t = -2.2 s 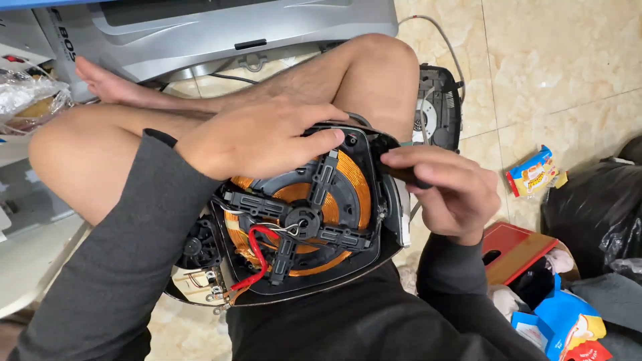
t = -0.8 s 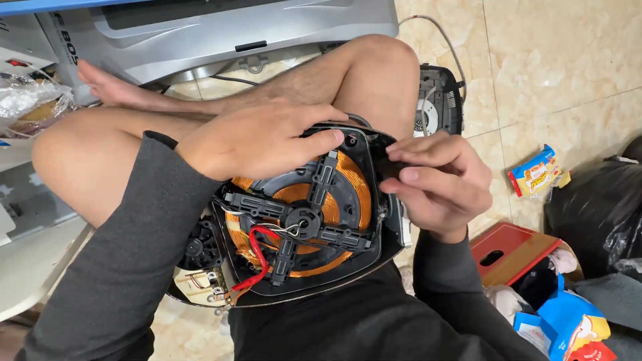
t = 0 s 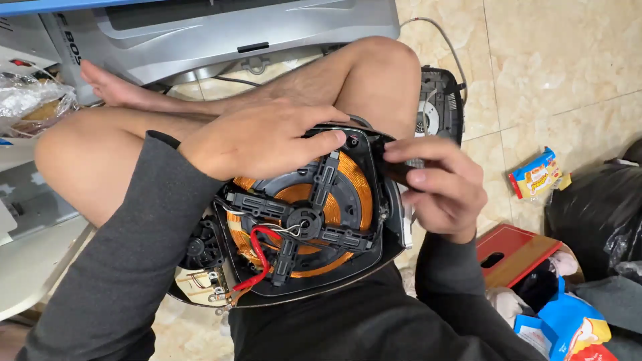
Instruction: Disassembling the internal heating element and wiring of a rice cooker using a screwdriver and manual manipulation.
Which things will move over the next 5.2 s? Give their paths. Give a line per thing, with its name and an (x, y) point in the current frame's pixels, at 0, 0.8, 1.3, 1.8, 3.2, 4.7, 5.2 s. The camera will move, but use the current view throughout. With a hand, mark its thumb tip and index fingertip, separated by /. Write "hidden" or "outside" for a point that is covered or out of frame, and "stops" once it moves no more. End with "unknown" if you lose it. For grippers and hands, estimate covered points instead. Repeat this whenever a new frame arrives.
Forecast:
black-handled screwdriver: (397, 172) (402, 172) (408, 174) (406, 168) (407, 168) (411, 158) (411, 160)
right hand: (393, 202)/(411, 175) (407, 183)/(422, 166) (408, 185)/(429, 170) (413, 176)/(429, 167) (415, 180)/(436, 164) (399, 164)/(441, 142) (403, 166)/(445, 139)

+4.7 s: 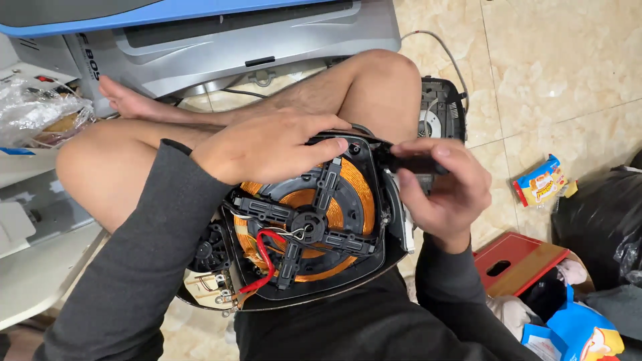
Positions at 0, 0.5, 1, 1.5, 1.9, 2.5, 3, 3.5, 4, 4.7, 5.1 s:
black-handled screwdriver: (409, 163) (408, 165) (410, 168) (404, 169) (407, 173) (418, 171) (459, 177) (472, 185) (486, 260) (421, 235) (422, 232)
left hand: (336, 144)/(348, 132) (343, 142)/(349, 134) (346, 143)/(349, 138) (347, 142)/(350, 137) (349, 142)/(349, 139) (345, 141)/(349, 139) (337, 143)/(348, 131) (336, 142)/(346, 131) (330, 122)/(326, 125) (327, 121)/(323, 121) (327, 120)/(322, 120)
right hand: (399, 169)/(437, 147) (401, 171)/(439, 145) (394, 173)/(433, 147) (399, 174)/(425, 163) (397, 175)/(425, 169) (425, 181)/(468, 159) (473, 189)/(547, 169) (488, 196)/(571, 190) (504, 277)/(578, 281) (417, 258)/(453, 240) (420, 255)/(455, 235)

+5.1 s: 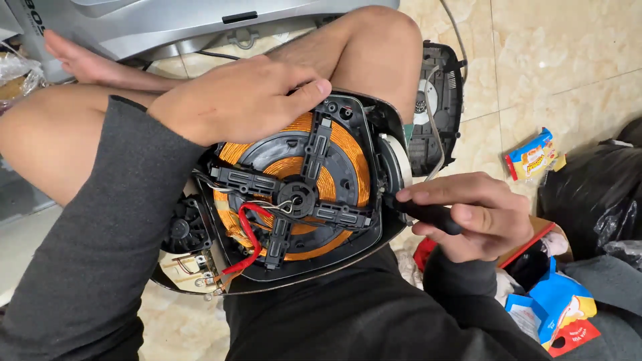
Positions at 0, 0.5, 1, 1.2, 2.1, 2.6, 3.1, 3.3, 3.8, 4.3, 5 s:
black-handled screwdriver: (419, 212) (417, 216) (407, 218) (404, 218) (401, 215) (400, 215) (400, 215) (394, 218) (395, 221) (390, 224) (397, 225)
left hand: (318, 89)/(312, 90) (316, 90)/(314, 91) (317, 90)/(312, 96) (318, 89)/(312, 94) (318, 87)/(310, 96) (319, 87)/(312, 92) (322, 82)/(310, 101) (323, 80)/(306, 107) stops
right hand: (416, 236)/(456, 215) (410, 237)/(440, 223) (396, 232)/(428, 226) (395, 227)/(423, 228) (400, 229)/(418, 226) (396, 231)/(414, 224) (393, 226)/(415, 222) (399, 230)/(401, 231) (415, 232)/(399, 236) (419, 231)/(398, 232) (417, 239)/(401, 242)

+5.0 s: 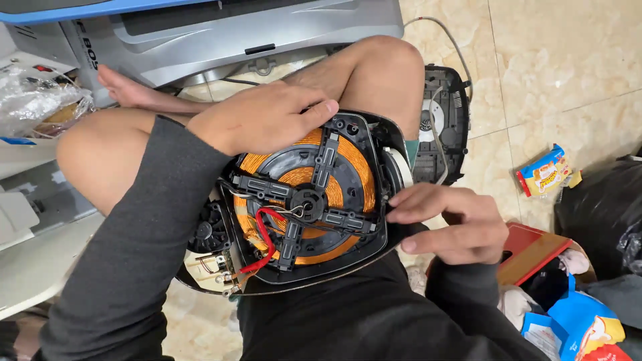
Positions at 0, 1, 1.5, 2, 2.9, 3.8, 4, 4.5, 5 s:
opened rice cooker with copper coil: (292, 199) (292, 200) (292, 198) (289, 199) (282, 200) stops
left hand: (330, 98)/(315, 126) (331, 100)/(322, 121) (329, 102)/(316, 126) (354, 157)/(362, 141) (383, 243)/(389, 218) (385, 236)/(388, 215) (385, 236)/(391, 213) stops
right hand: (419, 242)/(405, 246) (419, 244)/(397, 248) (407, 249)/(403, 248) (407, 254)/(416, 248) (415, 250)/(416, 244) (415, 244)/(411, 238) (409, 243)/(414, 238) (414, 241)/(417, 239) (407, 245)/(417, 238)

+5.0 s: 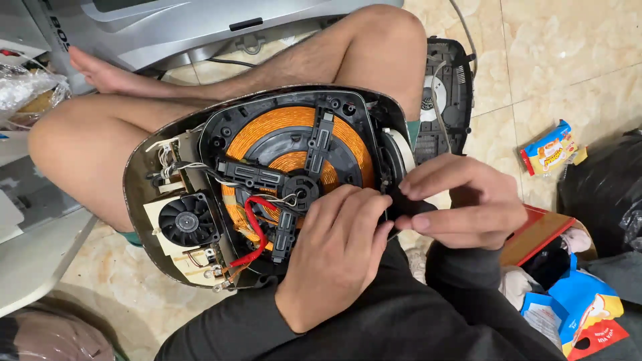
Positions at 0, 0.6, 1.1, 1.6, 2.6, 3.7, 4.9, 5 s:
opened rice cooker with copper coil: (274, 186) (274, 185) (273, 186) (282, 188) (310, 166) (299, 124) (300, 133) (299, 132)
black-handled screwdriver: (406, 207) (420, 211) (469, 231) (467, 179) hidden (475, 87) (495, 239) (490, 237)
left hand: (388, 225)/(388, 195) (390, 225)/(388, 193) (390, 228)/(389, 194) (119, 157)/(111, 145) (160, 205)/(189, 166) (246, 243)/(233, 219) (314, 224)/(317, 214) (319, 229)/(315, 214)
right hand: (407, 231)/(417, 224) (428, 224)/(433, 225) (483, 262)/(521, 255) (450, 198)/(465, 161) (381, 176)/(381, 146) (467, 69)/(442, 30) (502, 265)/(552, 240) (520, 277)/(549, 240)

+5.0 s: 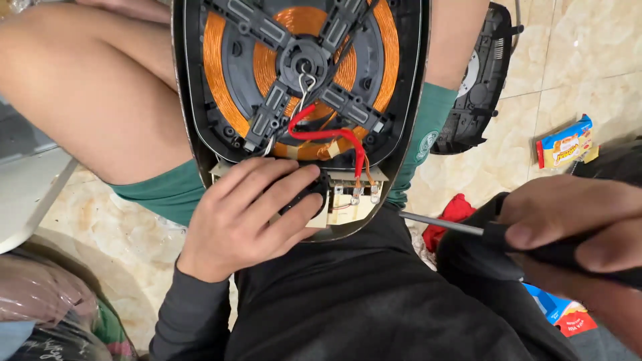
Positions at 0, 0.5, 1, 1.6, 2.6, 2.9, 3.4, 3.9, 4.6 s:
opened rice cooker with copper coil: (301, 88) (301, 87) (303, 94) (302, 103) (302, 99) (301, 98) (304, 98) (305, 98) (294, 86)
black-handled screwdriver: (517, 239) (426, 250) (404, 239) (398, 250) (376, 235) (380, 228) (376, 248) (369, 248) hidden
left hand: (315, 210)/(312, 192) (327, 197)/(292, 195) (309, 179)/(294, 187) (319, 188)/(300, 191) (322, 193)/(298, 194) (317, 190)/(295, 193) (318, 194)/(293, 197) (313, 191)/(291, 195) (308, 208)/(273, 208)
right hand: (544, 286)/(597, 252) (420, 313)/(454, 280) (389, 266)/(402, 244) (376, 253)/(380, 239) (377, 260)/(366, 241) (379, 262)/(408, 244) (375, 271)/(355, 258) (372, 269)/(356, 251) (330, 269)/(318, 258)

